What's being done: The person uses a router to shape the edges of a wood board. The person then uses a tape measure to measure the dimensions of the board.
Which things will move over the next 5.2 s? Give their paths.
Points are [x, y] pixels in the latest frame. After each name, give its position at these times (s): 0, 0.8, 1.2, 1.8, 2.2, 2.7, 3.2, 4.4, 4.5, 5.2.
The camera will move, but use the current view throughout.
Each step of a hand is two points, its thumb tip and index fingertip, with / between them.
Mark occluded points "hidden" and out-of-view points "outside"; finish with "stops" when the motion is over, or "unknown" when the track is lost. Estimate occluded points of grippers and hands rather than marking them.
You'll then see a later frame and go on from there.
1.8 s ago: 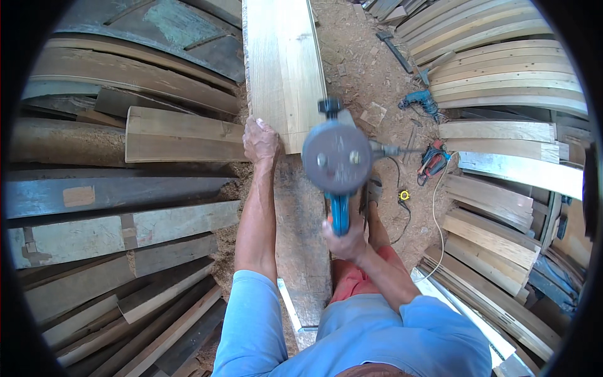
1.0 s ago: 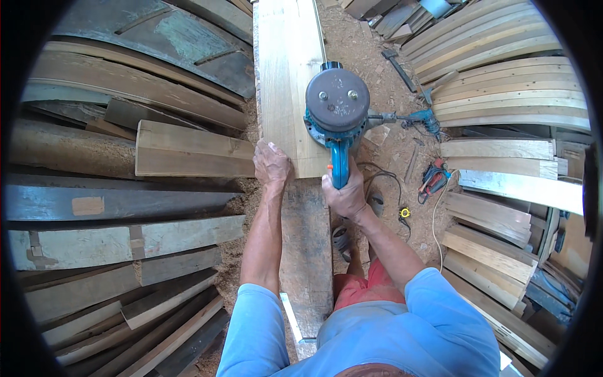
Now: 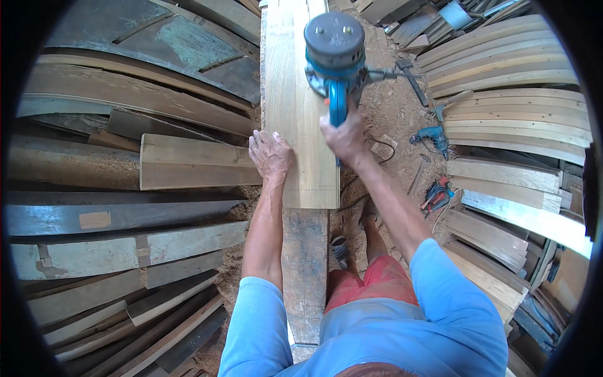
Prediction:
blue electric router: [335, 58] [342, 192] [339, 93] outside outside [388, 74] [392, 121] [395, 135] stops
wide pale wooden board: [297, 94] [300, 90] [296, 89] [300, 85] [298, 86] [295, 89] [288, 102] [301, 99] [303, 105] [289, 126]
left hand: [277, 134]/[262, 132] [278, 132]/[262, 130] [280, 102]/[259, 98] [281, 94]/[260, 88] [279, 97]/[258, 92] [276, 99]/[255, 92] [266, 91]/[250, 87] [280, 94]/[258, 88] [283, 105]/[264, 102] [285, 186]/[281, 166]
right hand: [326, 116]/[331, 100] [325, 246]/[335, 237] [326, 161]/[334, 139] [319, 37]/[322, 24] outside [390, 68]/[389, 69] [401, 119]/[398, 119] [318, 194]/[332, 192] [327, 201]/[342, 199] [298, 247]/[319, 231]

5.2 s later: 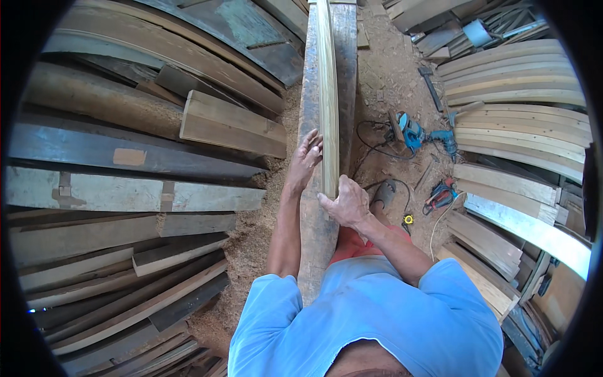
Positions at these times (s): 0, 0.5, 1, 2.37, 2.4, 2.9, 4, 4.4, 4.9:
wide pale wooden board: [328, 99] [315, 96] [313, 150] [296, 159] [296, 158] [314, 131] [316, 125] [338, 137] [335, 120]
left hand: [317, 146]/[315, 131] [319, 150]/[299, 119] [295, 222]/[286, 186] [254, 171]/[255, 147] [253, 162]/[250, 138] [348, 191]/[330, 172] [343, 192]/[334, 169] [361, 237]/[361, 235] [326, 216]/[340, 219]
right hand: [321, 197]/[340, 187] [306, 196]/[323, 185] [365, 178]/[371, 178] [399, 164]/[400, 149] [396, 175]/[399, 159] [357, 221]/[367, 212] [356, 221]/[360, 195] [378, 203]/[380, 193] [363, 183]/[361, 191]

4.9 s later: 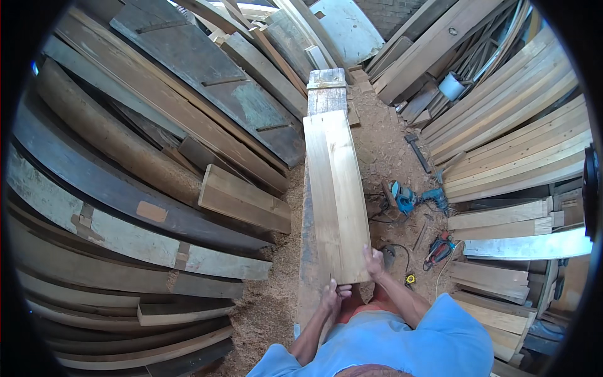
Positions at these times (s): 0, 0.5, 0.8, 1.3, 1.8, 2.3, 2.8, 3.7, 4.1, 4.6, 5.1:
blue electric router: [403, 198] [403, 198] [403, 198] [403, 198] [403, 198] [407, 195] [420, 220] [358, 242] [355, 236] [363, 180] [366, 144]
wide pale wooden board: [336, 193] [338, 155] [336, 155] [326, 146] [328, 152] [332, 166] [336, 164] [335, 180] stops
left hand: [332, 280]/[345, 281] [329, 210]/[324, 206] [348, 215]/[327, 193] [339, 209]/[325, 187] [348, 206]/[331, 182] [344, 208]/[333, 183] [323, 199]/[307, 189] [311, 201]/[304, 199] stops
right hand: [364, 247]/[363, 255] [369, 246]/[368, 251] [399, 257]/[398, 260] [417, 224]/[414, 233] [409, 211]/[405, 212] [410, 207]/[412, 202] [413, 266]/[417, 249] [342, 287]/[350, 278] [338, 278]/[344, 270] [349, 221]/[354, 212] [353, 176]/[357, 166]

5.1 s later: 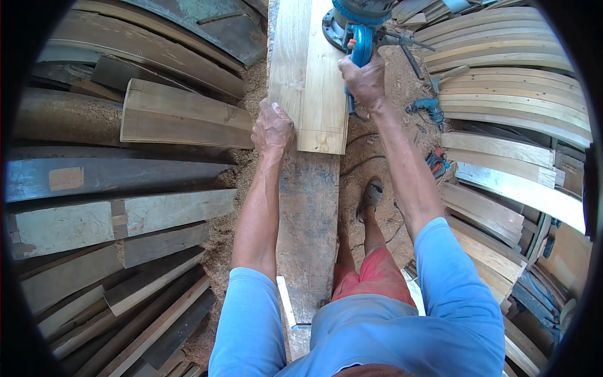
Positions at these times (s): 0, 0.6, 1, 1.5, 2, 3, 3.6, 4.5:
blue electric router: [360, 19] [351, 167] [359, 96] [360, 16] outside outside [396, 86] [402, 103]
wide pale wooden board: [309, 66] [310, 53] [308, 46] [310, 35] [311, 25] [313, 29] [304, 39] [296, 46]
left hand: [277, 106]/[268, 103] [274, 106]/[264, 104] [276, 94]/[261, 89] [278, 53]/[266, 51] [280, 53]/[266, 50] [275, 59]/[260, 57] [262, 54]/[253, 50] [259, 48]/[255, 50]
right hand: [343, 60]/[348, 47] [324, 226]/[332, 217] [331, 166]/[341, 151] [338, 81]/[345, 68] [340, 27]/[347, 15] outside [401, 82]/[400, 84] [393, 130]/[394, 138]

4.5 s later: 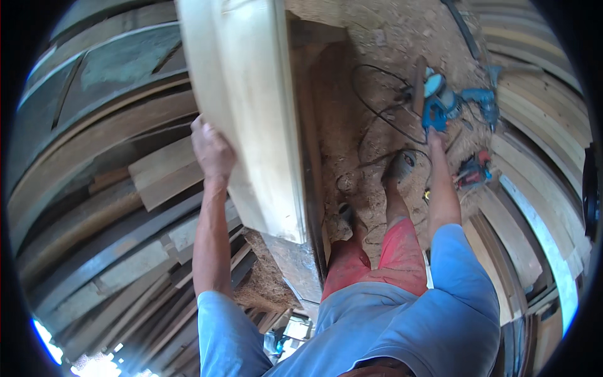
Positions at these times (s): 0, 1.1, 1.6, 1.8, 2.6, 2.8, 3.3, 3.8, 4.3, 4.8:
wide pale wooden board: [247, 108] [271, 195] [248, 271] [234, 296] [233, 263] [221, 224] [186, 189] stops
left hand: [207, 124]/[210, 113] [305, 193]/[287, 178] [302, 247]/[312, 224] [286, 273]/[300, 246] [264, 239]/[268, 223] [234, 212]/[238, 200] [193, 187]/[203, 172] [189, 374]/outside outside [355, 238]/[347, 234]
right hand: [431, 124]/[432, 132] [331, 246]/[337, 229] [306, 306]/[306, 285] [292, 325]/[291, 305] [239, 255]/[247, 245] [215, 244]/[216, 239] [334, 219]/[339, 215] [385, 228]/[392, 232] [381, 232]/[382, 232] [424, 239]/[424, 238]

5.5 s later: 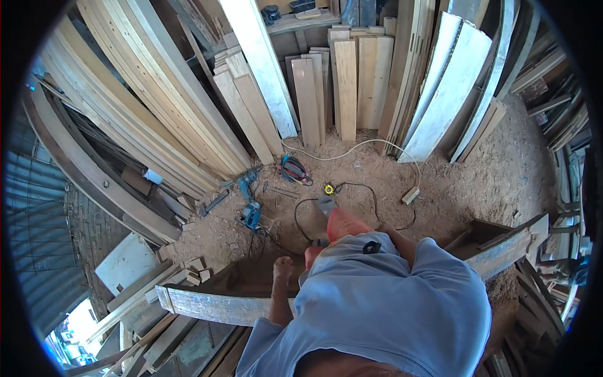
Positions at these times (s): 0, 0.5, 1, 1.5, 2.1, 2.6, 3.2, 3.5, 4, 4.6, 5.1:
narrow tan wooden plank: [306, 102] [306, 102] [306, 102] [306, 102] [293, 113] [302, 138] [294, 198] [262, 255] [264, 313] [263, 307] [237, 307]
left hand: [289, 258]/[292, 260] [295, 265]/[295, 265] [292, 260]/[292, 262] [325, 206]/[328, 209] [334, 205]/[336, 208] [323, 174]/[326, 177] [287, 208]/[285, 191] [249, 271]/[252, 256] [283, 307]/[267, 326] [292, 301]/[271, 317] [255, 301]/[236, 317]
right hand: [374, 231]/[376, 231] [361, 221]/[363, 220] [337, 176]/[339, 173] [303, 88]/[301, 76] [296, 86]/[299, 76] [307, 126]/[309, 122] [298, 193]/[276, 191] [310, 242]/[285, 243] [314, 237]/[302, 235] [317, 252]/[306, 249] [305, 235]/[303, 228]

